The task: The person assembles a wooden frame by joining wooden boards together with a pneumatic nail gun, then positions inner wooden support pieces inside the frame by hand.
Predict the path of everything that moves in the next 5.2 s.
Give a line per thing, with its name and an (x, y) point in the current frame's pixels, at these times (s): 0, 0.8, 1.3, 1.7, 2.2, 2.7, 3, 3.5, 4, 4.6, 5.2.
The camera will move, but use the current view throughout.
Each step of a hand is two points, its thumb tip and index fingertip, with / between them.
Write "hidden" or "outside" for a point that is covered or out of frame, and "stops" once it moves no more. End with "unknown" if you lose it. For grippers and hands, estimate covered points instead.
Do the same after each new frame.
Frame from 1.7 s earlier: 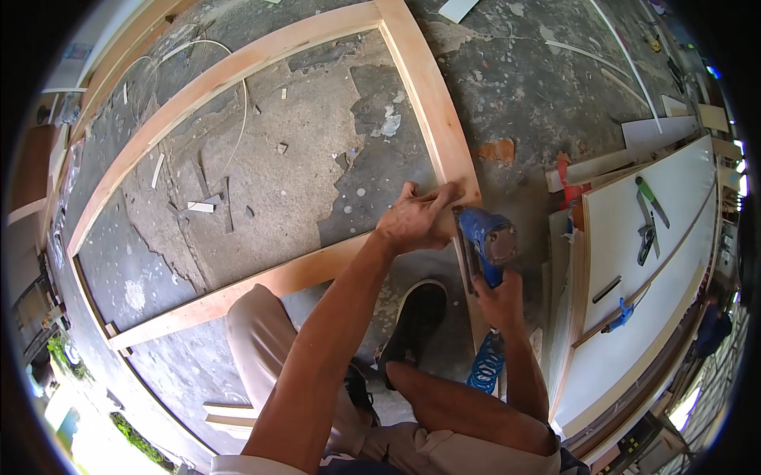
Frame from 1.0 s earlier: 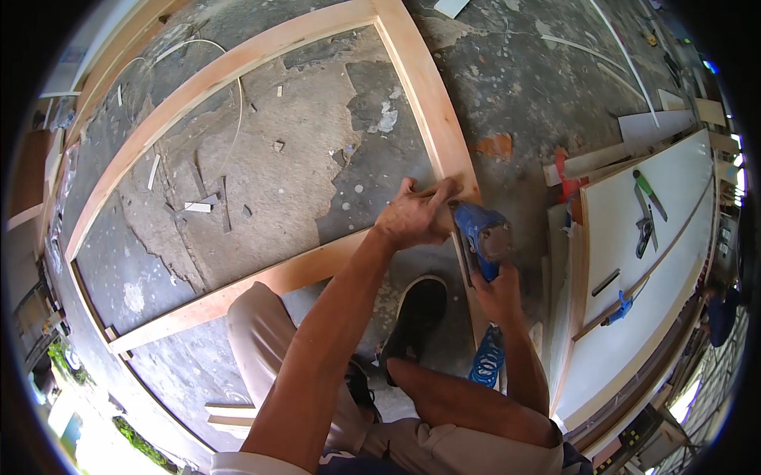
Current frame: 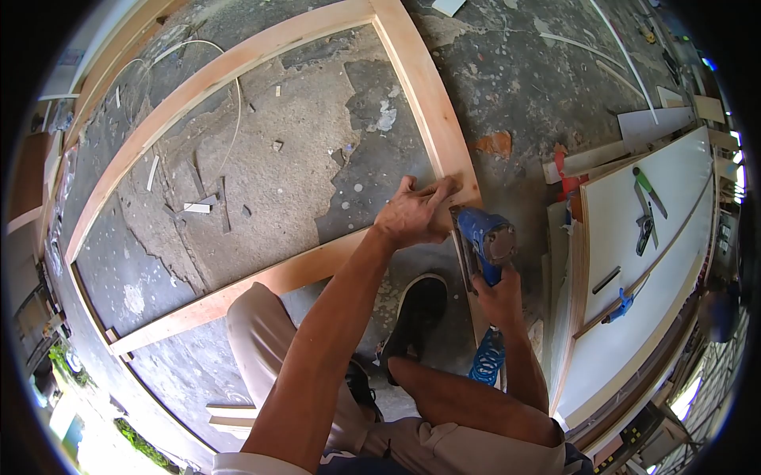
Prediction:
blue pneumatic nail gun: (484, 240) (489, 250) (484, 247) (492, 254) (487, 253) (492, 271) (507, 345) outside outside outside (105, 456)
left hand: (442, 234)/(454, 185) (443, 232)/(454, 185) (442, 234)/(456, 186) (442, 235)/(454, 184) (441, 234)/(454, 183) (442, 234)/(457, 186) (443, 253)/(449, 196) outside outside unknown
right hand: (476, 275)/(486, 275) (479, 286)/(487, 281) (477, 282)/(487, 282) (481, 288)/(489, 289) (477, 286)/(487, 285) (484, 309)/(492, 305) (496, 380)/(503, 377) outside outside outside (130, 471)/(139, 472)

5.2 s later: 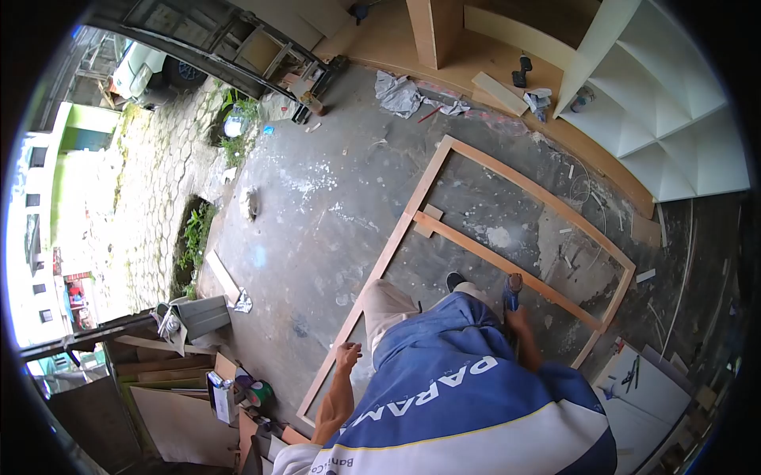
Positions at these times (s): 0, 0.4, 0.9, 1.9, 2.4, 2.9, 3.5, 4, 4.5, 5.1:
blue pneumatic nail gun: (512, 293) (460, 274) (401, 256) (409, 268) stops
narrow rectangular wooden frame: (514, 268) (514, 268) (514, 268) (514, 268) (514, 268) (514, 268) (514, 268) (493, 267) (490, 264) (483, 260)
left hand: (360, 344)/(357, 344) (287, 243)/(285, 242) (328, 157)/(329, 153) (410, 221)/(425, 211) (412, 223)/(423, 213) (413, 222)/(422, 214) (412, 222)/(422, 213) (410, 217)/(420, 212) (413, 215)/(416, 211) (403, 209)/(418, 211)
right hand: (503, 311)/(507, 316) (450, 283)/(461, 292) (391, 257)/(400, 265) (399, 266)/(407, 269) (399, 266)/(407, 267) (428, 234)/(442, 237) (411, 229)/(430, 231) (426, 224)/(434, 232) (425, 224)/(430, 230) (423, 224)/(428, 230)

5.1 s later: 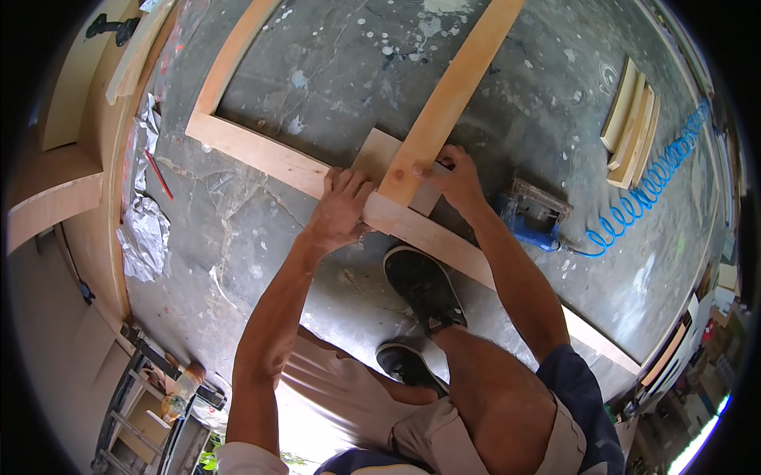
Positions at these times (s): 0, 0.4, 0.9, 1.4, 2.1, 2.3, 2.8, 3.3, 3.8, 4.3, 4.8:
narrow rectangular wooden frame: (476, 57) (477, 57) (502, 20) (491, 36) (478, 50) (479, 49) (480, 54) (477, 52) (480, 43) stops
left hand: (369, 230)/(375, 188) (365, 228)/(376, 190) (364, 235)/(376, 194) (368, 237)/(376, 195) (399, 222)/(377, 191) (401, 219)/(377, 192) (401, 216)/(378, 192) (400, 218)/(380, 191) (402, 217)/(390, 193) (400, 220)/(388, 199) (399, 220)/(386, 201)
right hand: (413, 172)/(429, 159) (416, 172)/(431, 155) (417, 172)/(432, 153) (416, 185)/(434, 166) (412, 186)/(436, 176) (410, 188)/(436, 176) (407, 187)/(435, 171) (410, 187)/(434, 171) (418, 188)/(436, 173) (526, 246)/(532, 226) (512, 254)/(519, 238)

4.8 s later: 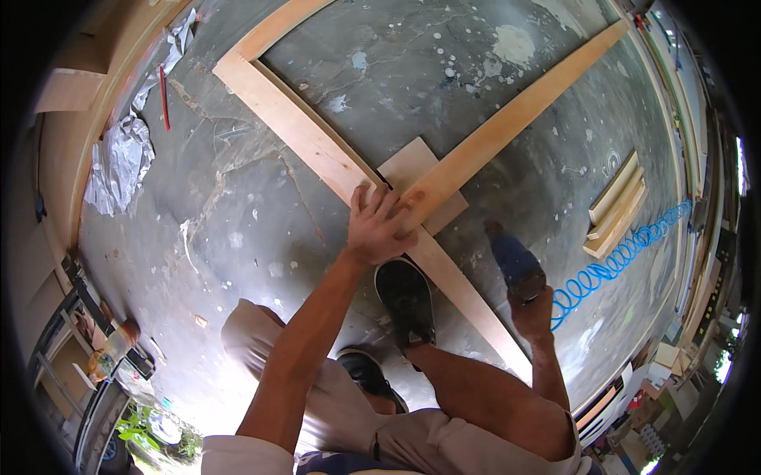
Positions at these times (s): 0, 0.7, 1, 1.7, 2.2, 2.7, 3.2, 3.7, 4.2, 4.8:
blue pneumatic nail gun: (518, 266) (449, 254) (446, 255) (452, 253) (431, 237) (427, 236) (432, 244) (433, 243) (434, 244) (437, 250)
left hand: (410, 230)/(407, 209) (411, 233)/(406, 212) (406, 234)/(406, 212) (406, 232)/(407, 209) (407, 231)/(398, 182) stops
right hand: (505, 289)/(515, 276) (455, 284)/(461, 280) (450, 289)/(457, 262) (448, 290)/(456, 263) (439, 270)/(447, 263) (431, 269)/(439, 239) (440, 276)/(449, 273) (442, 277)/(449, 258) (441, 279)/(446, 249) (443, 284)/(449, 258)

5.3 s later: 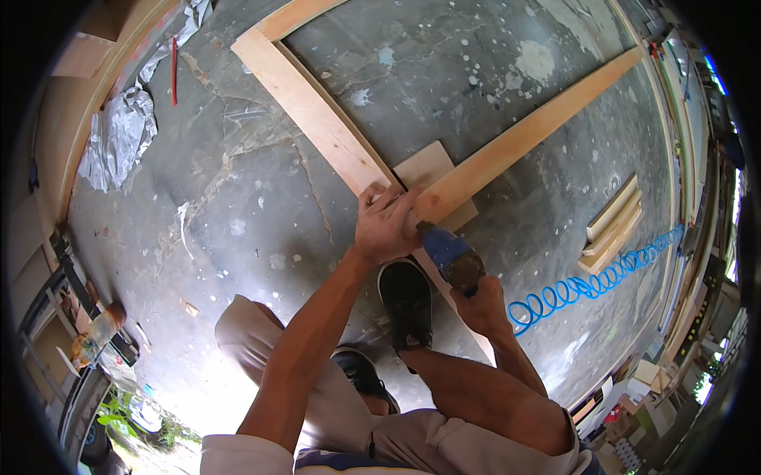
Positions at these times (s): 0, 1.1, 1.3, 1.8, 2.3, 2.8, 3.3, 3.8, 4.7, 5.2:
blue pneumatic nail gun: (452, 255) (520, 283) (513, 285) stops
narrow rectangular wooden frame: (548, 118) (591, 105) (596, 106) (629, 114) (689, 170) (726, 215) (717, 118) outside (610, 99) (598, 105)
left hand: (422, 229)/(421, 189) (481, 191)/(474, 150) (482, 191)/(471, 158) (506, 213)/(496, 174) (599, 302)/(578, 244) (696, 390)/(678, 340) unknown
right hand: (452, 290)/(459, 264) (514, 299)/(532, 288) (548, 263)/(555, 257) (605, 138)/(574, 104) (683, 197)/(679, 159) unknown

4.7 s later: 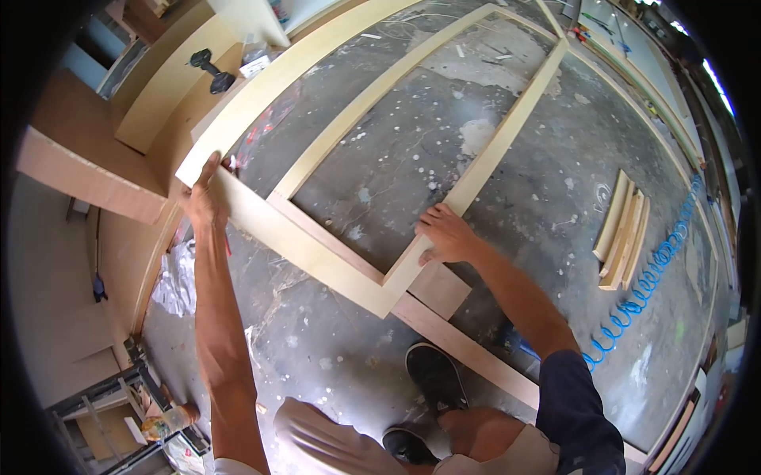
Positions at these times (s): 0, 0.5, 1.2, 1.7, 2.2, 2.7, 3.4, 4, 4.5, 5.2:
blue pneumatic nail gun: (514, 338) (514, 338) (514, 338) (514, 338) (527, 328) (507, 332) (453, 332) (454, 331) (442, 319) (436, 320)
narrow rectangular wooden frame: (499, 142) (515, 147) (520, 159) (496, 193) (491, 201) (484, 207) (475, 203) stops
left hand: (218, 155)/(210, 154) (262, 196)/(257, 195) (291, 202)/(268, 224) (395, 270)/(393, 254) (420, 314)/(420, 290) (417, 311)/(415, 295) (416, 312)/(413, 296) (417, 311)/(413, 297) (410, 316)/(411, 296) (409, 314)/(413, 295)
right hand: (423, 263)/(425, 233) (447, 282)/(445, 253) (459, 281)/(454, 255) (521, 320)/(529, 302) (535, 352)/(540, 344) (514, 356)/(520, 346) (469, 360)/(467, 338) (467, 359)/(479, 352) (456, 348)/(460, 335) (450, 347)/(455, 335)

